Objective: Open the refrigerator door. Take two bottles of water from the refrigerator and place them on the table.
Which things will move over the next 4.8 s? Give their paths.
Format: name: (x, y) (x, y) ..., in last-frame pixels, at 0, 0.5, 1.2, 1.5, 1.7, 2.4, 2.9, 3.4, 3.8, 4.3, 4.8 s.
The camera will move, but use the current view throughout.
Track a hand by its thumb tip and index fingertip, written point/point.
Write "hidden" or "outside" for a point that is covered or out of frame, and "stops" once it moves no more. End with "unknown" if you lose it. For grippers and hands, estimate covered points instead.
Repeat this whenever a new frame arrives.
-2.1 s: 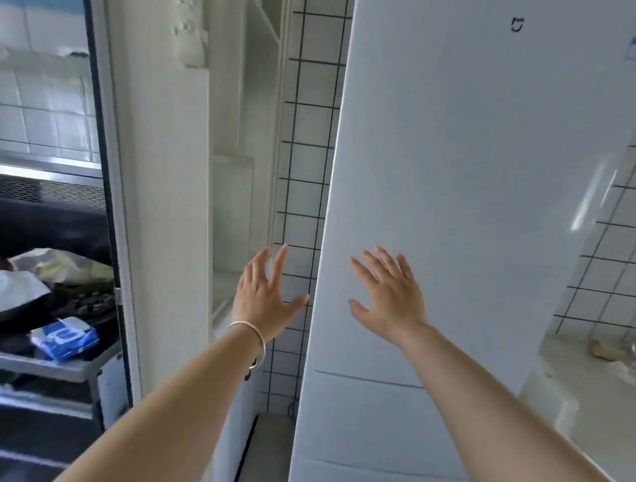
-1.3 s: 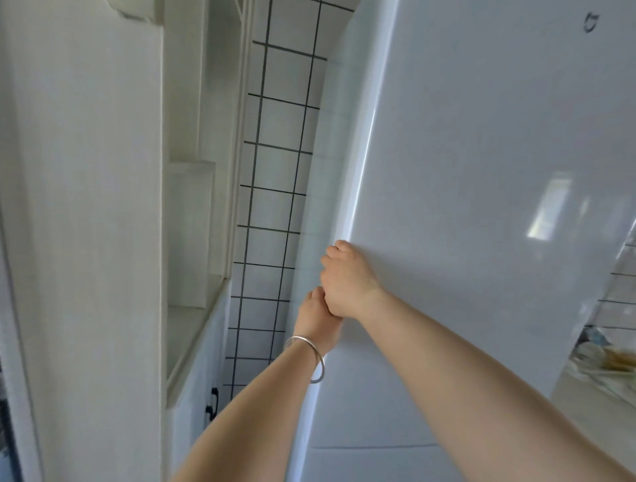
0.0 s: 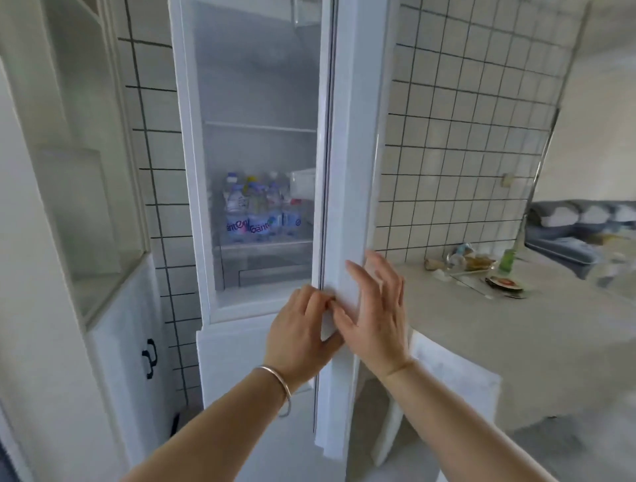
white refrigerator door: (353, 219) (431, 219) (432, 198) (431, 197) (427, 200) (445, 207) stops
blue-capped water bottle: (236, 216) (236, 216) (236, 216) (236, 216) (236, 216) (236, 216) (236, 216) (236, 216) (234, 225) (233, 228) (268, 215)
blue-capped water bottle: (258, 215) (258, 215) (258, 215) (258, 215) (258, 215) (258, 215) (258, 215) (258, 215) (261, 209) (261, 208) (286, 204)
left hand: (345, 325)/(333, 302) (477, 328)/(512, 307) (565, 292)/(601, 266) (573, 282)/(594, 260) (570, 283)/(598, 258) (556, 239)/(564, 228) (317, 225)/(316, 217) (251, 220)/(241, 212) (251, 209)/(228, 203) (248, 211)/(234, 207) (273, 202)/(263, 195)
right hand: (335, 294)/(350, 258) (525, 314)/(537, 304) (596, 283)/(587, 276) (597, 269)/(580, 263) (592, 270)/(576, 263) (582, 233)/(599, 221) (346, 230)/(348, 223) (268, 223)/(277, 216) (253, 211)/(266, 200) (250, 209)/(266, 203) (275, 206)/(295, 199)

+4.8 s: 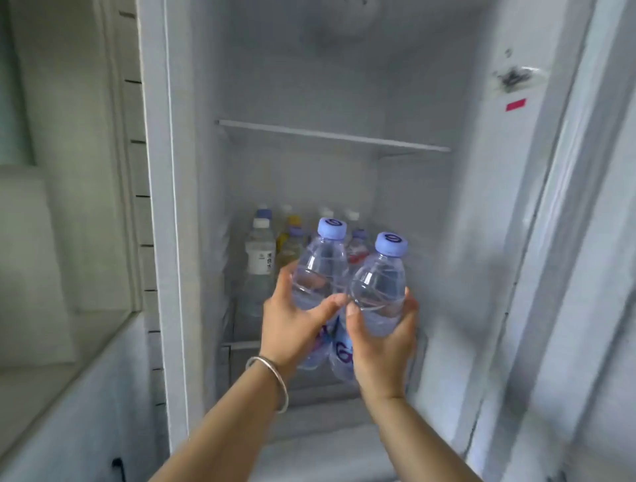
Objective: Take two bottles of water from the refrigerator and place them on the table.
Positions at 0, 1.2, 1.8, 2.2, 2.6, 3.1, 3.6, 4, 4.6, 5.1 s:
blue-capped water bottle: (318, 290) hidden outside outside outside (594, 373) (505, 350) (492, 347) (488, 351) (496, 352)
blue-capped water bottle: (375, 303) hidden hidden outside outside (635, 371) (535, 349) (512, 347) (511, 347) (515, 350)

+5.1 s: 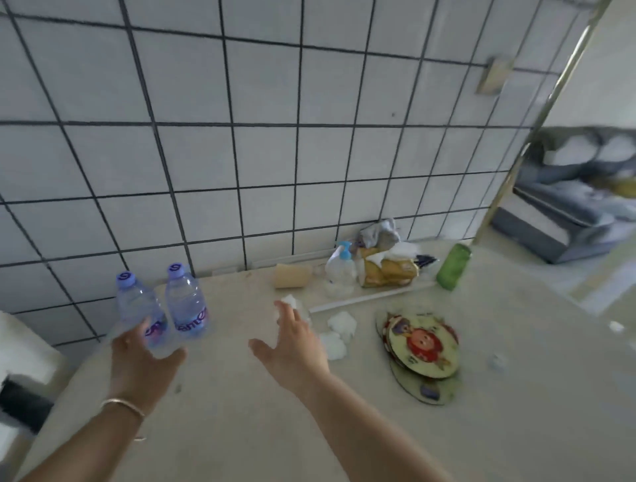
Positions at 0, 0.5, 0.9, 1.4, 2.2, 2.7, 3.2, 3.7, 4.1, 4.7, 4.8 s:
left hand: (186, 353)/(155, 329) outside unknown
right hand: (252, 336)/(275, 298) outside unknown

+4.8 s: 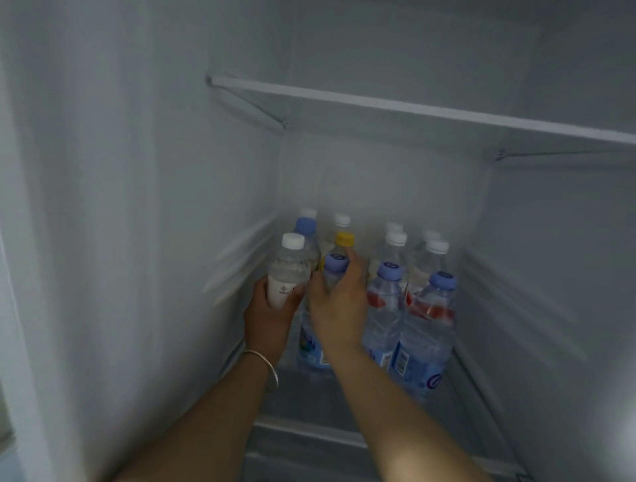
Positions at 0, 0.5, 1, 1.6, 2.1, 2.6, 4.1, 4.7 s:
white-capped water bottle with white label: (287, 290) (271, 307) (270, 305) outside hidden hidden outside outside
blue-capped water bottle: (323, 311) (320, 324) (331, 334) hidden hidden hidden outside outside
left hand: (299, 285)/(283, 276) (290, 309)/(268, 288) (292, 308)/(262, 277) unknown
right hand: (318, 271)/(346, 244) (295, 324)/(333, 286) (290, 346)/(333, 307) unknown

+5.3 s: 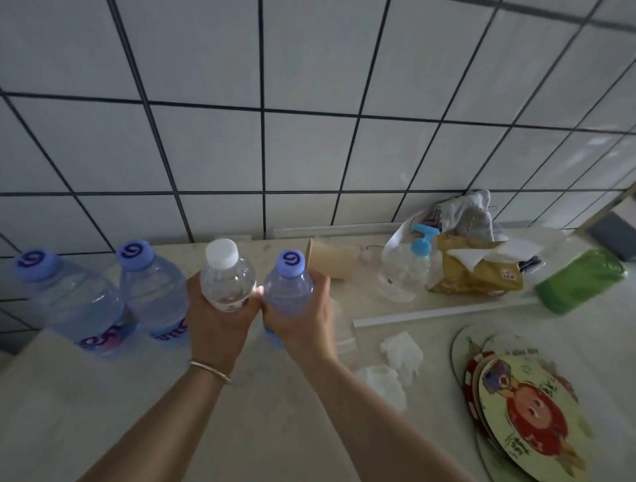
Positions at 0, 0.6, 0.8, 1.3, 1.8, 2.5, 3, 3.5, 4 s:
left hand: (262, 291)/(224, 272) (262, 337)/(230, 312) (274, 397)/(225, 354) unknown
right hand: (255, 301)/(298, 275) (276, 363)/(329, 304) (312, 440)/(366, 363) unknown

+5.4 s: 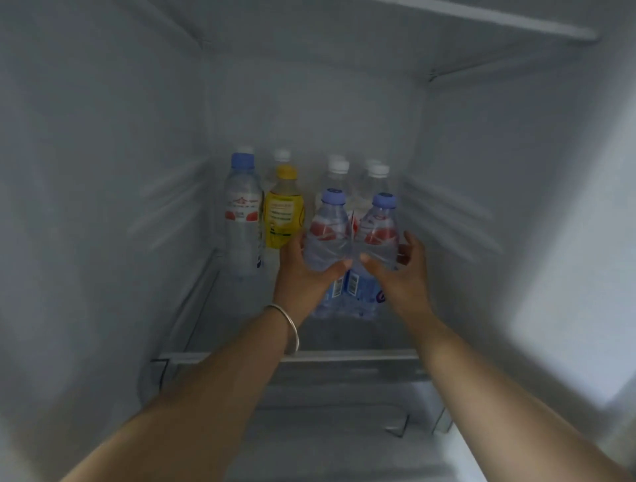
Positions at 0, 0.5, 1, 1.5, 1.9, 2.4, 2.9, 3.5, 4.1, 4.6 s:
blue-capped water bottle: (327, 253) (327, 254) (331, 266) outside hidden hidden hidden outside outside outside
blue-capped water bottle: (374, 255) (373, 254) (389, 278) hidden hidden hidden hidden hidden outside outside
left hand: (351, 261)/(327, 233) (348, 263)/(325, 240) (360, 282)/(331, 240) unknown
right hand: (361, 254)/(402, 229) (352, 257)/(378, 243) (358, 271)/(393, 260) unknown

